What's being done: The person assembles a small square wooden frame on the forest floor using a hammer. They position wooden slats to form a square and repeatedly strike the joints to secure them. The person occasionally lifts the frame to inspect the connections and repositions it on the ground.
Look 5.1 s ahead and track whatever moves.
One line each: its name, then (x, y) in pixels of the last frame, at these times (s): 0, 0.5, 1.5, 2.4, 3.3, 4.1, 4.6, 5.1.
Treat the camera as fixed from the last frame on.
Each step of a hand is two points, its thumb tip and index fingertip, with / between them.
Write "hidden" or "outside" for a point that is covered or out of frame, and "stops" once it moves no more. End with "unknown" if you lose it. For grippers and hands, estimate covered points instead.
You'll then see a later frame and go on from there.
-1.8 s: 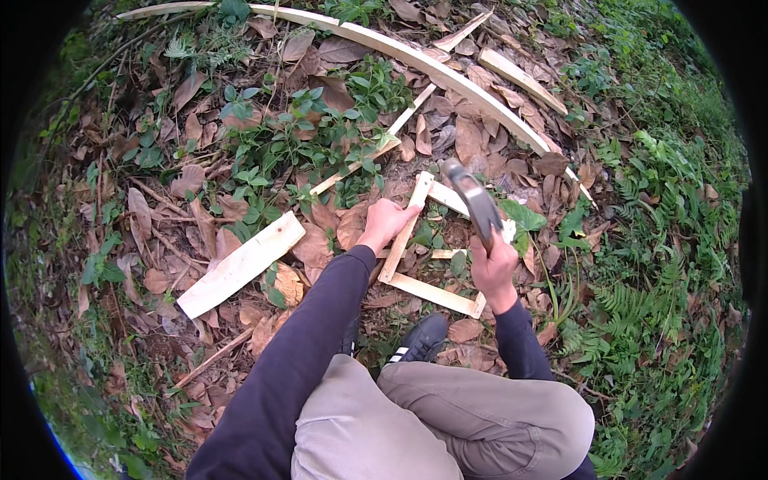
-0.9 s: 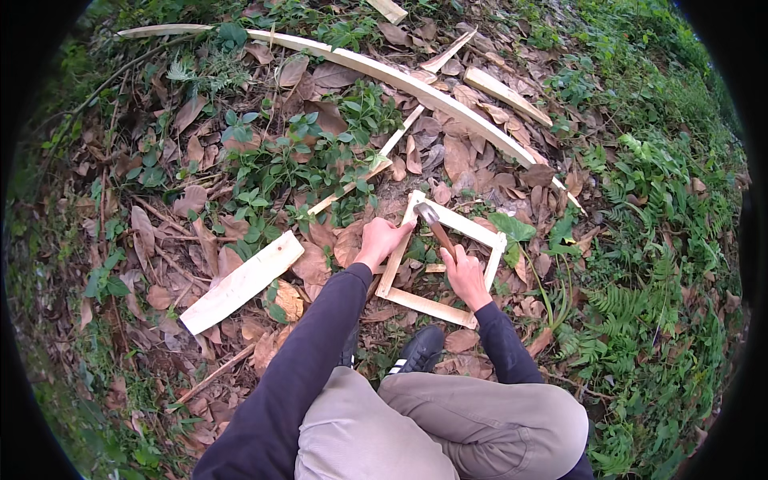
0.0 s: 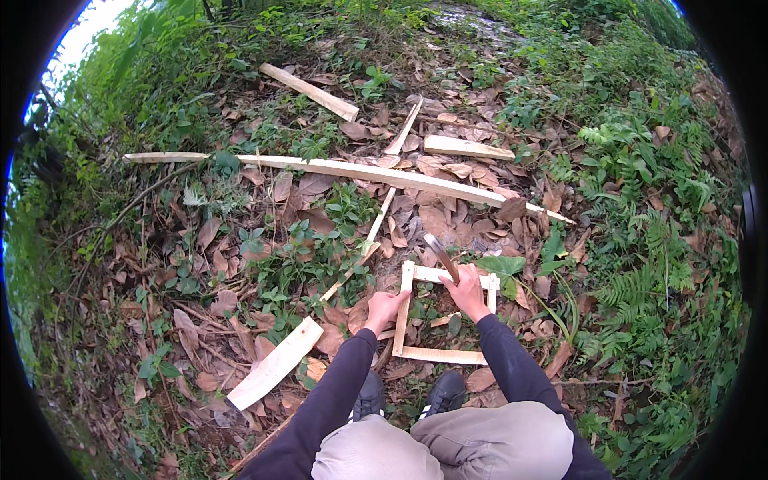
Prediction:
claw hammer with wooden handle: (445, 260) (442, 268) (488, 284) (497, 292) (505, 309) (465, 308) (467, 317) (479, 318)
square wooden frame: (445, 312) (445, 317) (422, 313) (395, 323) (422, 319) (396, 271) (343, 272) (379, 230)
left hand: (406, 291)/(399, 306) (409, 294)/(400, 304) (426, 328)/(398, 306) (457, 301)/(416, 289) (410, 347)/(383, 290) (379, 338)/(365, 318) (334, 318)/(320, 304) (356, 279)/(346, 258)
right hand: (439, 282)/(452, 277) (436, 287)/(446, 270) (442, 308)/(468, 314) (449, 321)/(473, 325) (442, 337)/(475, 339) (444, 295)/(445, 297) (446, 313)/(452, 323) (459, 315)/(461, 325)

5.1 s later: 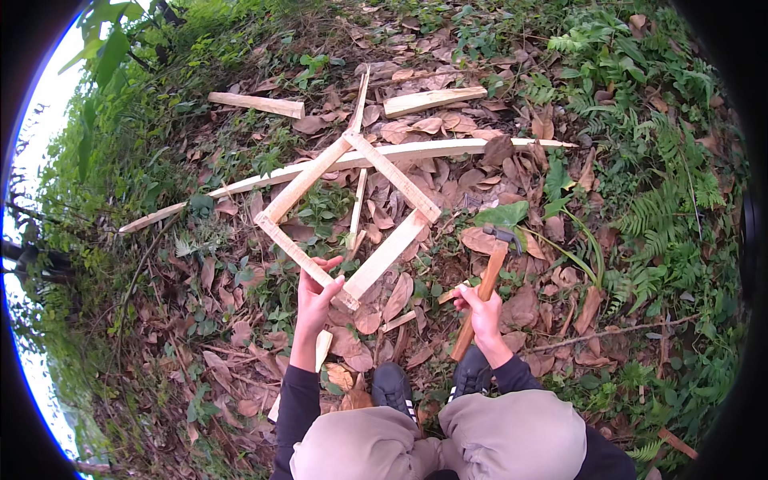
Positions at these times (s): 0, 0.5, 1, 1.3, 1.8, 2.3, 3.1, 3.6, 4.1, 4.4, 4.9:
claw hammer with wooden handle: (486, 283) (516, 253) (503, 228) (469, 232) (462, 225) (477, 233) (486, 257) (475, 252) (471, 247) (489, 241) (468, 247)
square wooden frame: (349, 221) (370, 181) (368, 178) (369, 180) (363, 179) (381, 185) (400, 185) stops
left hand: (341, 279)/(325, 261) (348, 219)/(342, 209) (405, 218)/(393, 202) (413, 209)/(402, 203) (400, 189)/(390, 207) (424, 217)/(404, 222) (429, 204)/(419, 212) stops
right hand: (463, 285)/(468, 295) (493, 268)/(501, 278) (503, 250)/(513, 256) (461, 244)/(466, 257) (458, 237)/(465, 246) (466, 244)/(465, 256) (477, 266)/(481, 276) (465, 260)/(473, 270) (465, 255)/(473, 263) stops

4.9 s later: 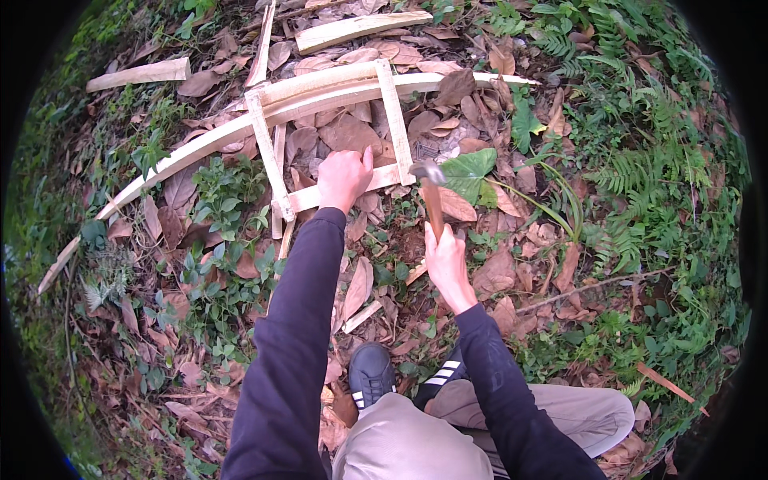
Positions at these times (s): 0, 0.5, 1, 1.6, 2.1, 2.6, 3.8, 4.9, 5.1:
claw hammer with wooden handle: (434, 211) (433, 225) (440, 211) (467, 193) (523, 230) (437, 216) (601, 203) (425, 223) (452, 208)
right hand: (436, 218)/(441, 224) (426, 249)/(432, 260) (439, 237)/(443, 247) (450, 229)/(453, 234) (459, 242)/(457, 243) (429, 244)/(436, 248) (506, 227)/(490, 227) (426, 245)/(430, 253) (436, 244)/(442, 247)

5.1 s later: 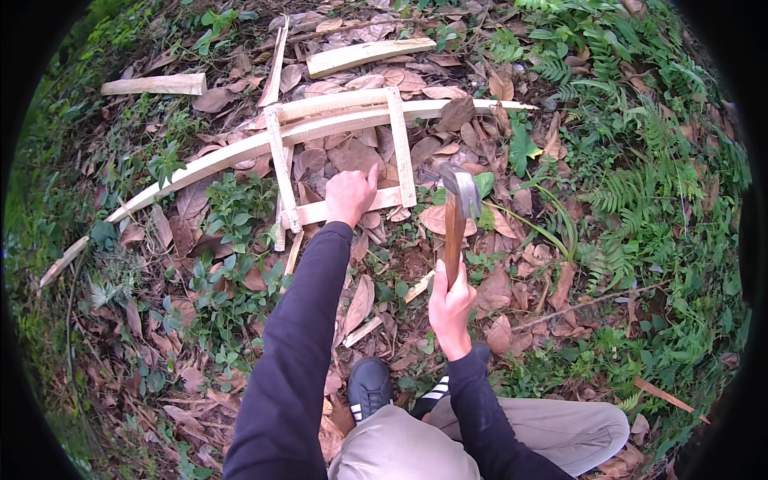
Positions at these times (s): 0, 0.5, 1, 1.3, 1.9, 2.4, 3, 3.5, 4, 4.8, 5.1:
claw hammer with wooden handle: (455, 230) (579, 259) (459, 234) (584, 215) (443, 241) (432, 243) (490, 222) (456, 234) (543, 282) (489, 224) (430, 227)
right hand: (439, 264)/(444, 268) (495, 264)/(479, 270) (443, 260)/(447, 260) (513, 252)/(495, 264) (433, 267)/(439, 272) (435, 269)/(438, 275) (468, 261)/(464, 268) (439, 264)/(444, 266) (469, 274)/(462, 277) (464, 265)/(461, 269) (430, 254)/(437, 262)

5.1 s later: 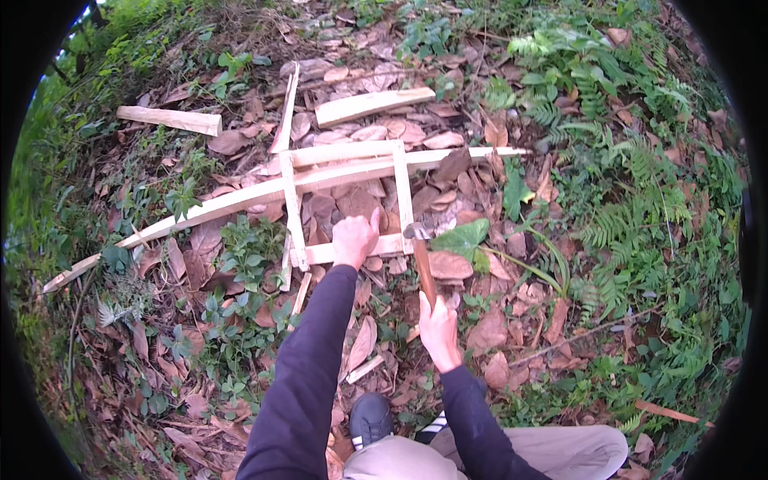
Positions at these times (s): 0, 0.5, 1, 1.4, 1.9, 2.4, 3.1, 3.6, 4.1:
claw hammer with wooden handle: (425, 271) (434, 276) (450, 267) (471, 295) (471, 301) (514, 244) (537, 186) (503, 280) (500, 296)
square wooden frame: (349, 204) (346, 203) (347, 203) (345, 201) (335, 185) (340, 158) (420, 300) (435, 348) (424, 361)
left hand: (379, 211)/(361, 231) (377, 212)/(359, 232) (380, 212)/(360, 233) (388, 224)/(360, 234) (359, 210)/(358, 195) (356, 186)/(359, 167) (454, 242)/(416, 226) (446, 302)/(450, 271) (427, 303)/(427, 296)
right hand: (425, 296)/(432, 304) (432, 302)/(438, 306) (444, 298)/(447, 304) (463, 319)/(465, 325) (461, 330)/(463, 335) (495, 280)/(484, 293) (498, 255)/(505, 233) (457, 314)/(479, 317) (450, 332)/(471, 331)

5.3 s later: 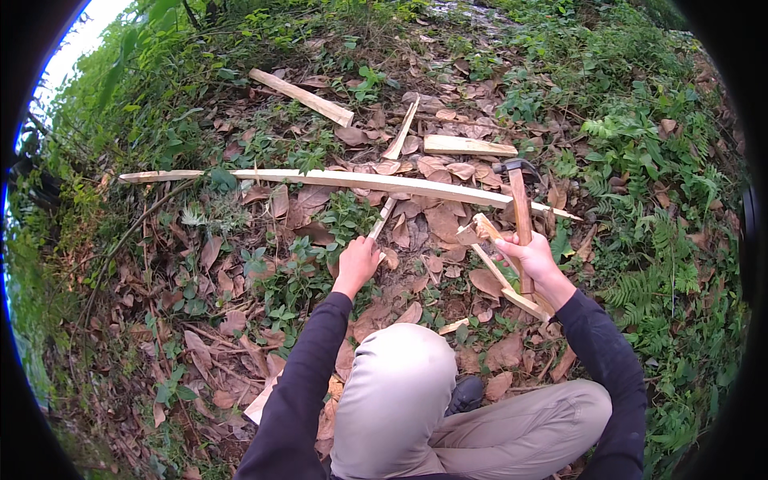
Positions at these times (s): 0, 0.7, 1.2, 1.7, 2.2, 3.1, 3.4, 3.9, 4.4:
claw hammer with wooden handle: (522, 220) (536, 225) (544, 221) (530, 228) (531, 219) (478, 220) (486, 217) (488, 222) (528, 251)
square wooden frame: (504, 266) (522, 269) (523, 270) (510, 274) (512, 272) (497, 266) (489, 268) (478, 271) (433, 283)
short narrow wooden slat: (378, 227) (397, 256) (386, 313) (383, 310) (421, 311) (418, 327) (416, 308) (424, 305) (315, 327)
left hand: (376, 253)/(369, 246) (382, 285)/(379, 284) (368, 323)/(363, 321) (371, 317)/(357, 323) (406, 315)/(405, 305) (427, 307)/(422, 310) (412, 296)/(412, 306) (415, 293)/(419, 302) (322, 293)/(311, 270)
right hand: (497, 242)/(511, 242) (512, 240)/(518, 246) (516, 240)/(527, 245) (505, 241)/(515, 249) (502, 249)/(517, 249) (476, 267)/(491, 259) (479, 271)/(494, 267) (475, 282)/(493, 277) (490, 262)/(494, 272)

